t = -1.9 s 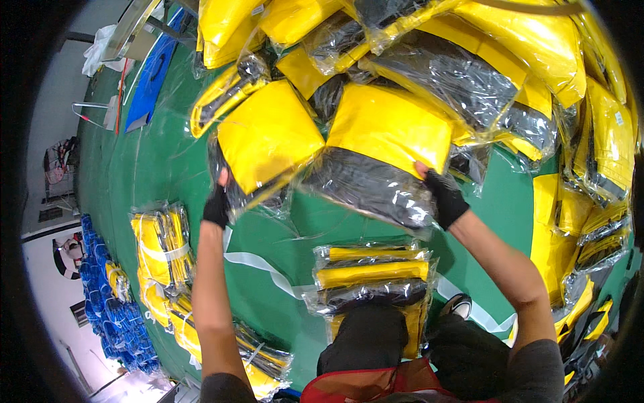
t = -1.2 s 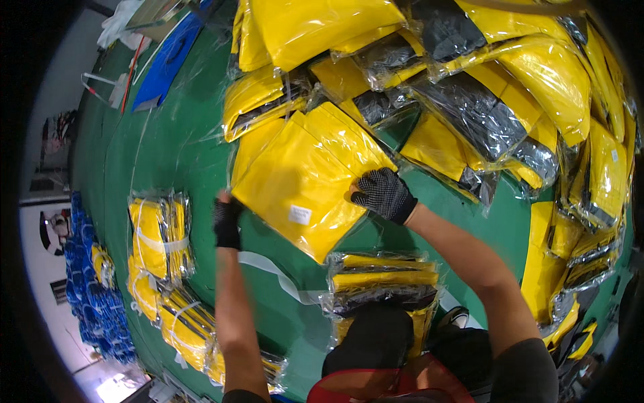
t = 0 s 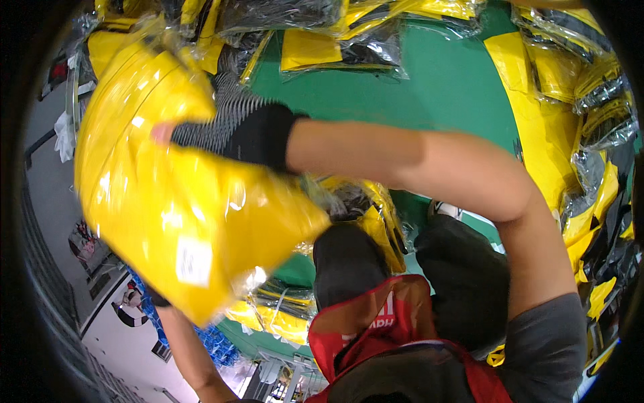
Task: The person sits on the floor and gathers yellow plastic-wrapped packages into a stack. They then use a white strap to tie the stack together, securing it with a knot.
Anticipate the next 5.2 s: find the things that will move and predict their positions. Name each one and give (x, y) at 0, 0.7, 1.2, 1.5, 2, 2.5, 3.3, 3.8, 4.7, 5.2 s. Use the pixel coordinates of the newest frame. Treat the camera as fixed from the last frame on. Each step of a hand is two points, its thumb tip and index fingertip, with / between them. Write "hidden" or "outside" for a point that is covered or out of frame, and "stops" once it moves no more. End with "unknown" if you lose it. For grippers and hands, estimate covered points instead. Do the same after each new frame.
yellow and black plastic-wrapped package: (181, 186) (338, 267) (373, 230) (381, 231) (366, 232) (366, 232) (366, 232) (366, 232) hidden hidden
yellow and black plastic-wrapped package: hidden hidden hidden (587, 160) (587, 160) (543, 163) (518, 185) (516, 159) (342, 263) (340, 259)
yellow and black plastic-wrapped package: hidden hidden hidden (582, 209) (581, 218) (577, 240) (566, 179) hidden hidden hidden
stack of yellow wrapped packages: (362, 217) (362, 217) (362, 217) (362, 217) (362, 217) (362, 217) (362, 217) (362, 217) (362, 217) (327, 221)
left hand: (137, 238)/(163, 208) (297, 275)/(305, 270) (350, 217)/(318, 180) (343, 176)/(327, 159) (539, 166)/(536, 156) (516, 126)/(513, 120) (515, 155)/(506, 132) (520, 123)/(498, 102) (301, 270)/(291, 258) (350, 232)/(314, 190)
right hand: (199, 115)/(213, 107) (367, 267)/(380, 224) (357, 239)/(360, 203) (345, 224)/(357, 184) (568, 214)/(553, 195) (545, 250)/(541, 249) (521, 219)/(508, 208) (548, 187)/(534, 169) (368, 248)/(386, 215) (366, 258)/(400, 223)

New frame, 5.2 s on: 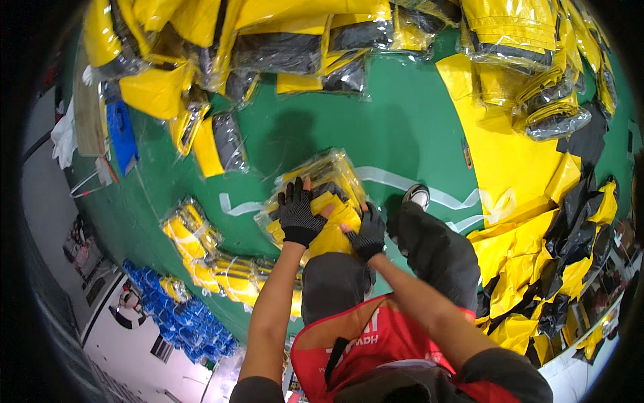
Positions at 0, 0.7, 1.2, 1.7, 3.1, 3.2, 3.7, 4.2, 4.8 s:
stack of yellow wrapped packages: (314, 201) (318, 187) (323, 195) stops
white strap: (384, 177) (384, 177) (384, 177) (391, 168) (360, 202) (363, 202) (324, 230) (343, 234) (343, 228)
left hand: (330, 207)/(306, 180) (335, 194)/(316, 169) (299, 186)/(295, 180) (277, 213)/(280, 208) (327, 198)/(332, 194) (332, 202)/(332, 197) (354, 303)/(345, 306) (330, 287)/(324, 284) (311, 269)/(308, 267)
right hand: (342, 227)/(366, 203) (343, 209)/(365, 194) (402, 179)/(377, 180) (418, 154)/(407, 153) (322, 273)/(321, 258) (325, 281)/(324, 281) (304, 163)/(303, 166) (449, 205)/(458, 189) (375, 210)/(370, 217)

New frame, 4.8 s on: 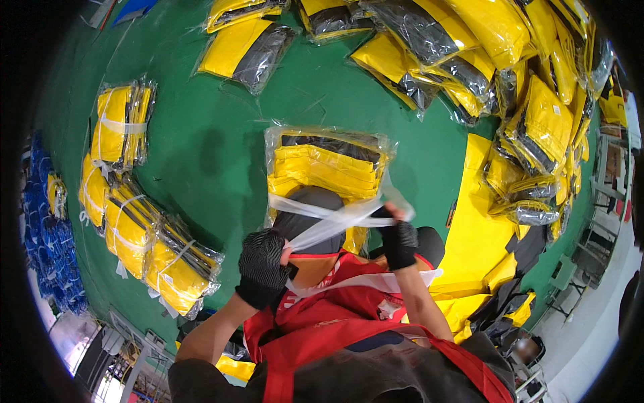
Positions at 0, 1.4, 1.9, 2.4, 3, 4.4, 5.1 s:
stack of yellow wrapped packages: (327, 176) (339, 210) (334, 201) (338, 199) (329, 190) (327, 172) (327, 172)
white strap: (337, 219) (348, 241) (323, 221) (348, 220) (330, 191) (323, 270) (310, 174)
left hand: (288, 246)/(285, 242) (317, 265)/(310, 263) (309, 258)/(304, 255) (291, 213)/(286, 204) (264, 221)/(271, 207) (259, 215)/(257, 229) (303, 166)/(302, 163)
right hand: (400, 209)/(385, 217) (373, 146)/(385, 162) (352, 152)/(359, 150) (358, 123)/(357, 136) (385, 205)/(385, 203) (396, 177)/(395, 202) (299, 125)/(294, 128)

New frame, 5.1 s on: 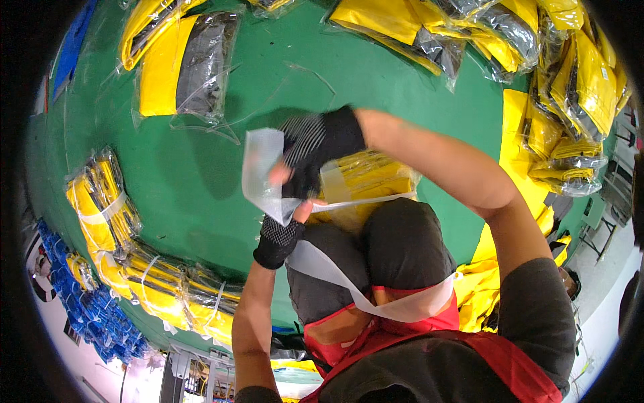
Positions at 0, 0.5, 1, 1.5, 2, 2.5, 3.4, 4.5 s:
white strap: (322, 207) (327, 198) (328, 200) (356, 316) (338, 178) (364, 246) (365, 287) (327, 227)
left hand: (310, 210)/(308, 199) (309, 189)/(304, 185) (316, 176)/(311, 178) (290, 289)/(285, 295) (287, 264)/(285, 269) (299, 211)/(290, 210) (306, 260)/(311, 256) (264, 243)/(288, 235)
right hand: (284, 178)/(281, 177) (320, 180)/(314, 170) (322, 195)/(326, 181) (312, 155)/(318, 154) (342, 156)/(351, 145) (379, 259)/(376, 259) (270, 249)/(271, 246) (287, 250)/(291, 250)

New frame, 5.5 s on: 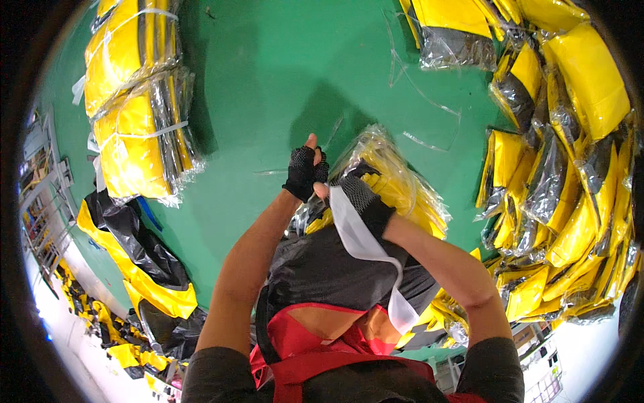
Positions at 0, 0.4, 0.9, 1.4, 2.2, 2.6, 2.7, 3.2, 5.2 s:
white strap: (352, 227) (350, 197) (345, 231) (330, 221) (332, 241) (333, 241) (334, 241) (341, 246) (293, 192)
left hand: (312, 136)/(308, 162) (320, 164)/(322, 175) (317, 161)/(319, 165) (286, 216)/(285, 211) (329, 176)/(330, 174) (322, 170)/(329, 160) (319, 173)/(327, 163) (318, 138)/(329, 140) (258, 206)/(271, 197)
right hand: (312, 193)/(323, 200) (320, 148)/(322, 156) (323, 181)/(325, 180) (326, 177)/(331, 176) (329, 167)/(327, 158) (333, 175)/(335, 171) (333, 175)/(336, 172) (320, 179)/(329, 183) (440, 257)/(432, 248)

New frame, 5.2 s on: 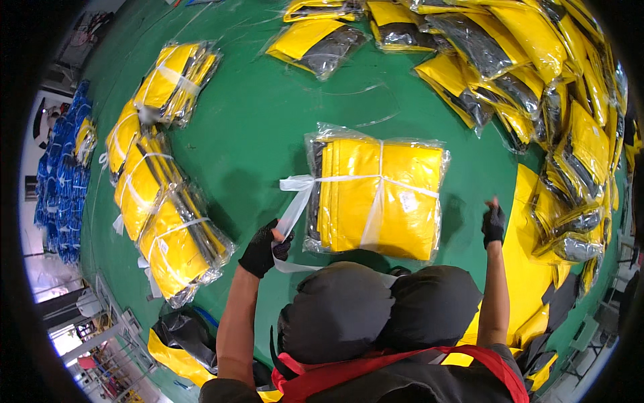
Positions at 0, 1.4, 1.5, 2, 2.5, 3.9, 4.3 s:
stack of yellow wrapped packages: (377, 194) (377, 194) (377, 194) (375, 190) (240, 105) hidden hidden
white strap: (297, 207) (307, 201) (310, 197) (349, 260) (318, 224) (443, 197) (413, 228)
orange and black snips: (492, 204) (311, 210) (305, 208) (454, 200) (378, 124) (494, 394) (384, 363)
white strap roll: hidden hidden hidden hidden hidden (432, 379) (396, 350)
left hand: (276, 233)/(289, 227) (296, 213)/(306, 217) (299, 213)/(307, 216) (328, 216)/(327, 209) (373, 263)/(381, 236) (487, 11)/outside (395, 96)/(395, 75)
right hand: (496, 198)/(485, 200) (309, 201)/(314, 227) (308, 203)/(314, 226) (445, 199)/(435, 197) (366, 132)/(356, 139) (497, 387)/(494, 384) (385, 370)/(368, 367)

